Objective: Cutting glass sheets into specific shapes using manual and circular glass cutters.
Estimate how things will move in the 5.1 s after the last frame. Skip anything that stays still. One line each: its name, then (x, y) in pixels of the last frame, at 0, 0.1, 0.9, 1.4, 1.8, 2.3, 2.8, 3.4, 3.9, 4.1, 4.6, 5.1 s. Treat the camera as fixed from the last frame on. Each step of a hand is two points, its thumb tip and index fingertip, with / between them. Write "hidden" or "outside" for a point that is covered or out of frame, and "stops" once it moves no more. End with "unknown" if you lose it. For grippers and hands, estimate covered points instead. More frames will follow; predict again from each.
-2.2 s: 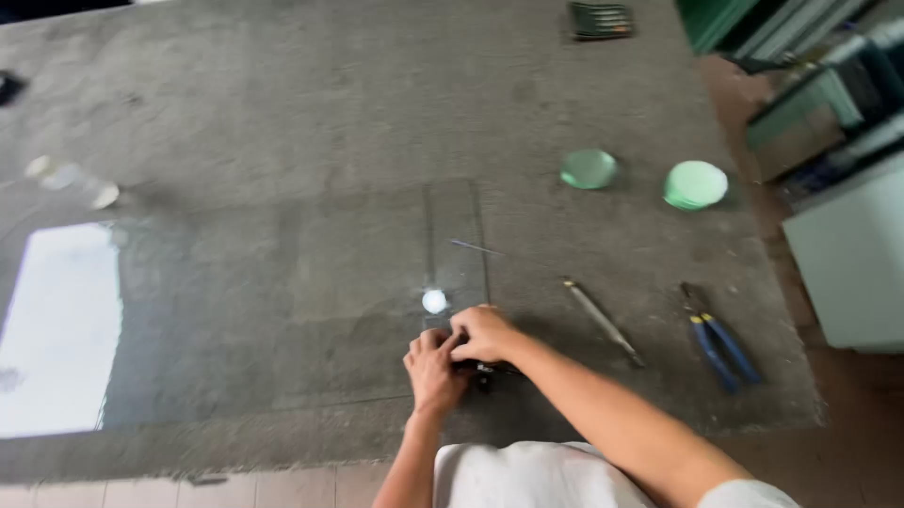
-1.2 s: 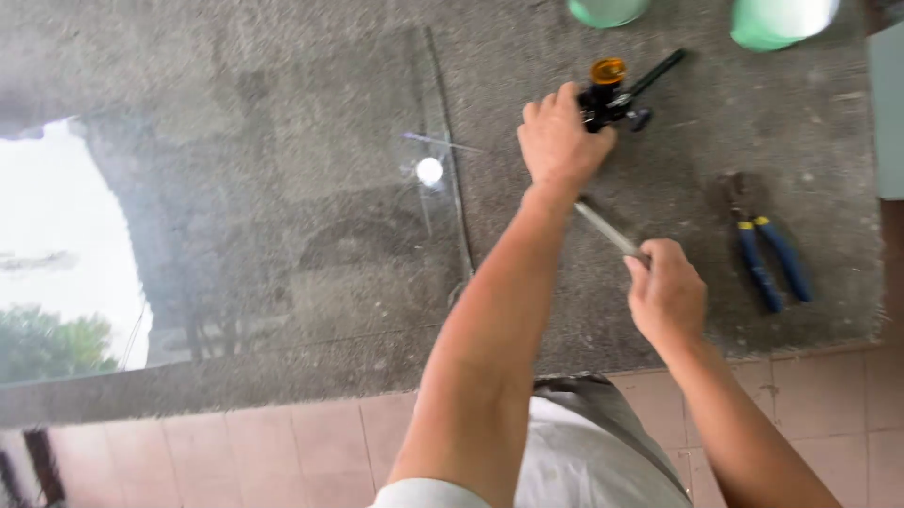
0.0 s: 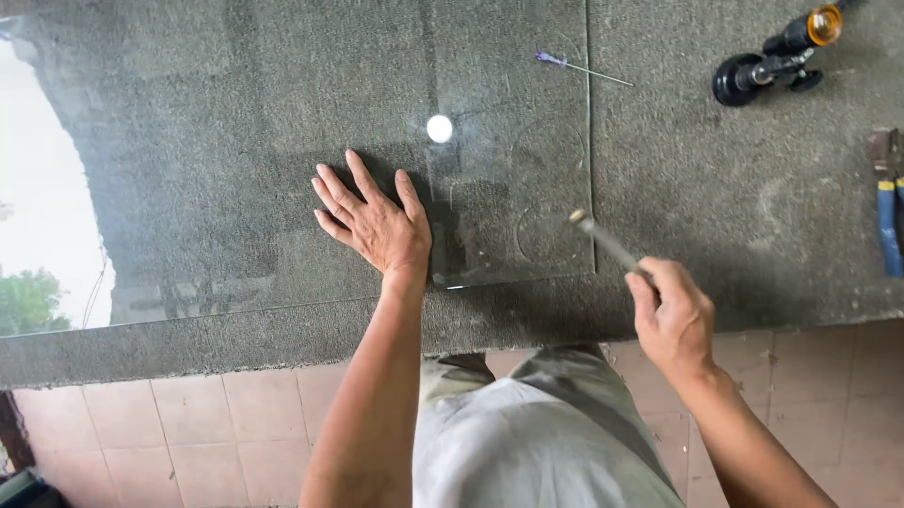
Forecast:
pen-style glass cutter with brass knob: (621, 255) (653, 237) (620, 80) (481, 112) outside outside outside outside outside outside outside outside
thin needle applicator with purple tip: (582, 69) (582, 69) (587, 68) (442, 116) stops
left hand: (402, 174)/(347, 153) (398, 169)/(342, 147) (365, 88)/(304, 78) (374, 89)/(312, 76) (365, 85)/(304, 73) (356, 77)/(298, 75) (358, 74)/(299, 73) (355, 76)/(296, 75) stops
right hand: (633, 276)/(639, 270) (652, 267)/(665, 263) (609, 82)/(616, 79) (477, 101)/(482, 118) outside outside outside outside outside outside outside outside

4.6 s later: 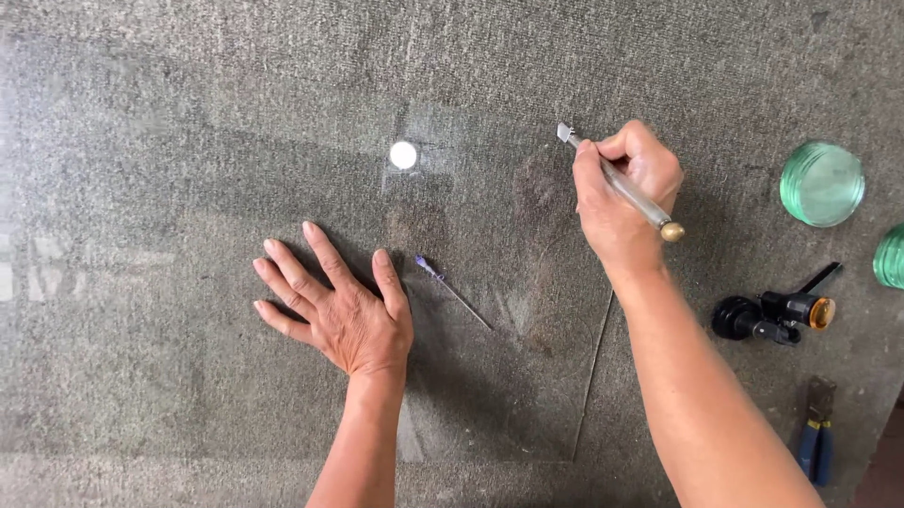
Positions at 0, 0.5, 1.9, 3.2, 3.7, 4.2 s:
pen-style glass cutter with brass knob: (620, 182) (617, 191) (600, 274) (586, 359) (577, 409) (567, 446)
right hand: (589, 142)/(601, 169) (588, 152)/(598, 180) (576, 229)/(582, 258) (557, 311)/(563, 339) (550, 361)/(557, 390) (541, 395)/(549, 423)

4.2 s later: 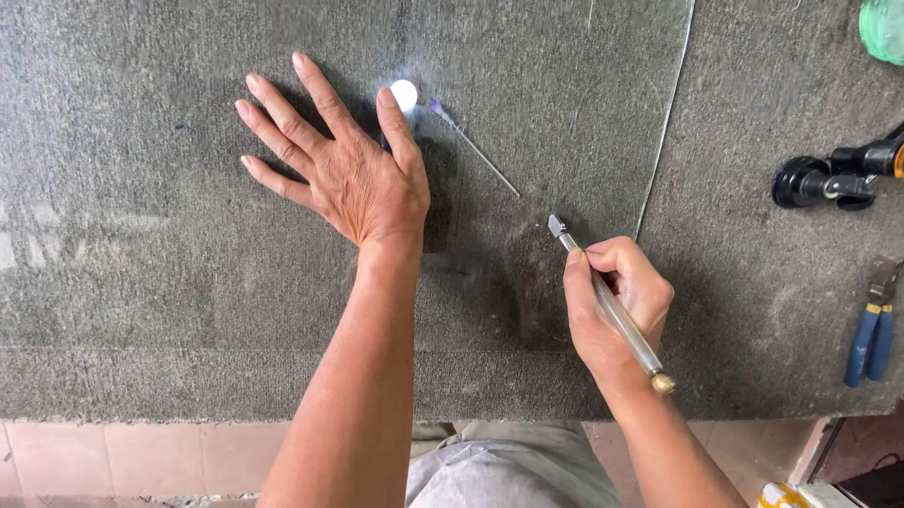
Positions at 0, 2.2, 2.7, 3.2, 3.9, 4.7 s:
pen-style glass cutter with brass knob: (610, 305) hidden hidden hidden (586, 430) (565, 440)
large clear glass sheet: (282, 162) (282, 162) (282, 162) (282, 162) (175, 147) (162, 151)
left hand: (381, 91)/(295, 60) outside unknown

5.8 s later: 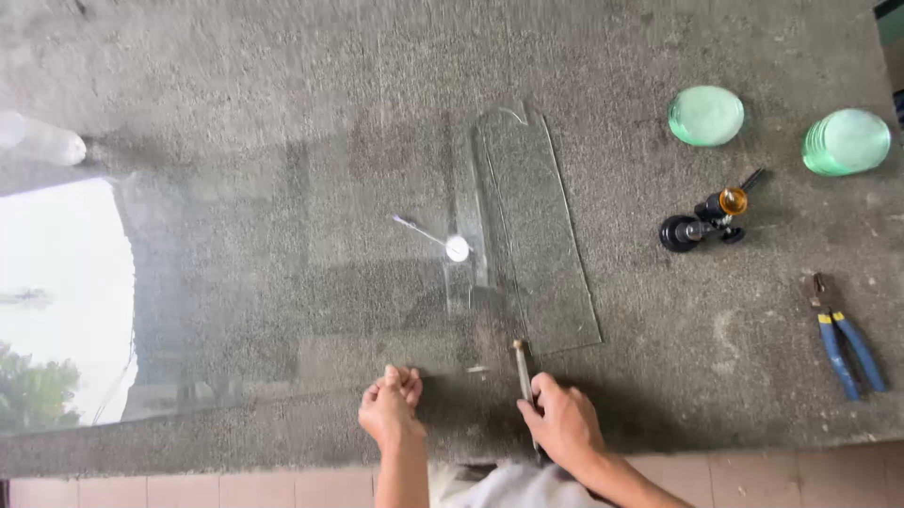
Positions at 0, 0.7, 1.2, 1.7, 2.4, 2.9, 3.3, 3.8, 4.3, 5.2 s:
pen-style glass cutter with brass knob: (527, 395) (655, 330) (723, 327) (711, 301) (694, 387) (633, 404) (626, 437) (631, 449) (581, 451) (586, 480)
large clear glass sheet: (233, 275) (445, 380) stops
clear glass strip with rounded end: (537, 233) (537, 233) (543, 232) (539, 241) (548, 314) (546, 314) (546, 313) (547, 315) (547, 337) (548, 341)
left hand: (391, 368)/(392, 376) (497, 385)/(493, 391) (569, 332)/(561, 350) (561, 353)/(560, 363) (547, 449)/(550, 460) (548, 445)/(553, 454) (547, 444)/(553, 453) (546, 446)/(552, 454) (551, 464)/(558, 473) (548, 465)/(549, 462)
right hand: (521, 402)/(537, 399) (630, 319)/(619, 322) (685, 316)/(673, 320) (672, 296)/(666, 310) (654, 391)/(642, 385) (599, 407)/(604, 405) (593, 427)/(599, 428) (594, 439)/(620, 437) (554, 435)/(564, 436) (553, 461)/(572, 461)

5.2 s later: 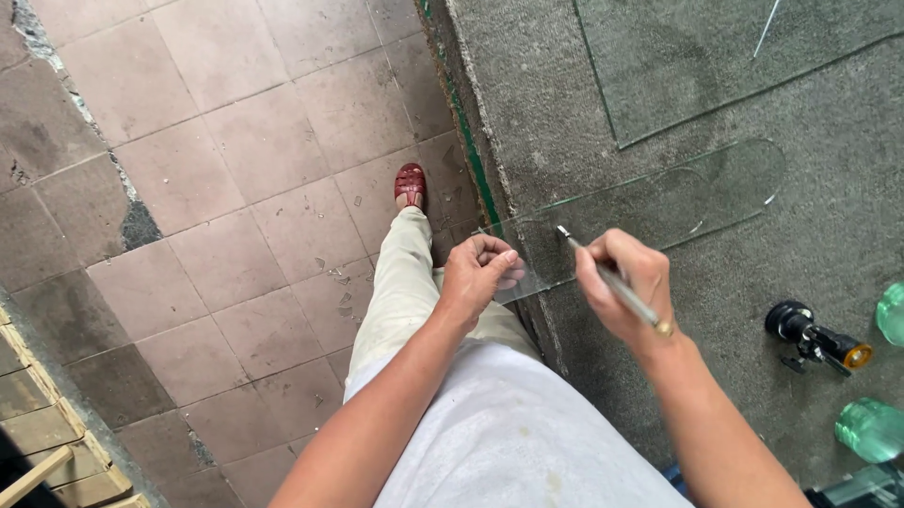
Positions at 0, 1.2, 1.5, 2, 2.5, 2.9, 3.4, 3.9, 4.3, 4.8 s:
pen-style glass cutter with brass knob: (616, 282) (711, 485) (678, 469) (681, 434) (640, 431) (642, 500) outside outside outside outside
clear glass strip with rounded end: (636, 216) (662, 202) stops
small clear glass disc piece: hidden (692, 318) (666, 327) (675, 335) (673, 339) (649, 359) (616, 458) outside outside outside
left hand: (514, 251)/(510, 251) (676, 326)/(666, 315) (637, 321)/(608, 304) (665, 314)/(694, 291) (683, 317)/(701, 293) (658, 330)/(659, 323) (645, 445)/(641, 439) outside outside outside
right hand: (582, 246)/(592, 266) (708, 447)/(700, 446) (682, 436)/(685, 438) (692, 404)/(688, 410) (649, 399)/(652, 410) (647, 475)/(625, 477) outside outside outside outside

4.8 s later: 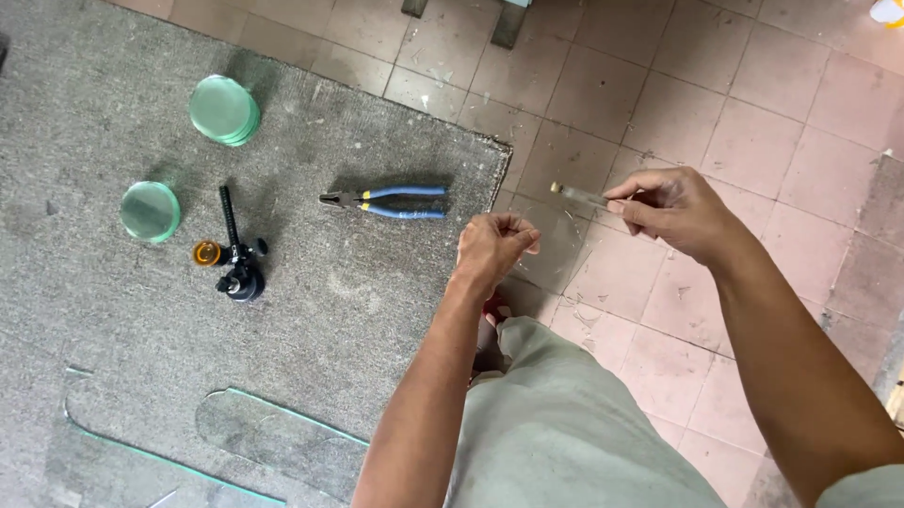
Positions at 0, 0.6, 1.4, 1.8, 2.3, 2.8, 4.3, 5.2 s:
pen-style glass cutter with brass knob: (607, 205) (619, 213) (635, 235) (616, 232) (618, 236) (569, 251) (375, 294) (589, 227)
small clear glass disc piece: (548, 240) (542, 213) (532, 211) (559, 221) (542, 241) (510, 257) (353, 319) (276, 348)
curved clear glass offcut: hidden hidden hidden hidden hidden (545, 263) (379, 307) (545, 211)
left hand: (531, 236)/(533, 237) (522, 214)/(515, 213) (520, 205)/(516, 206) (555, 231)/(538, 220) (536, 245)/(527, 244) (508, 265)/(496, 266) (370, 304)/(371, 314) (332, 385)/(314, 382)
right hand: (611, 205)/(603, 197) (624, 213)/(617, 206) (630, 232)/(631, 231) (599, 216)/(589, 220) (590, 245)/(598, 265) (548, 272)/(565, 293) (382, 292)/(398, 302) (565, 215)/(582, 226)

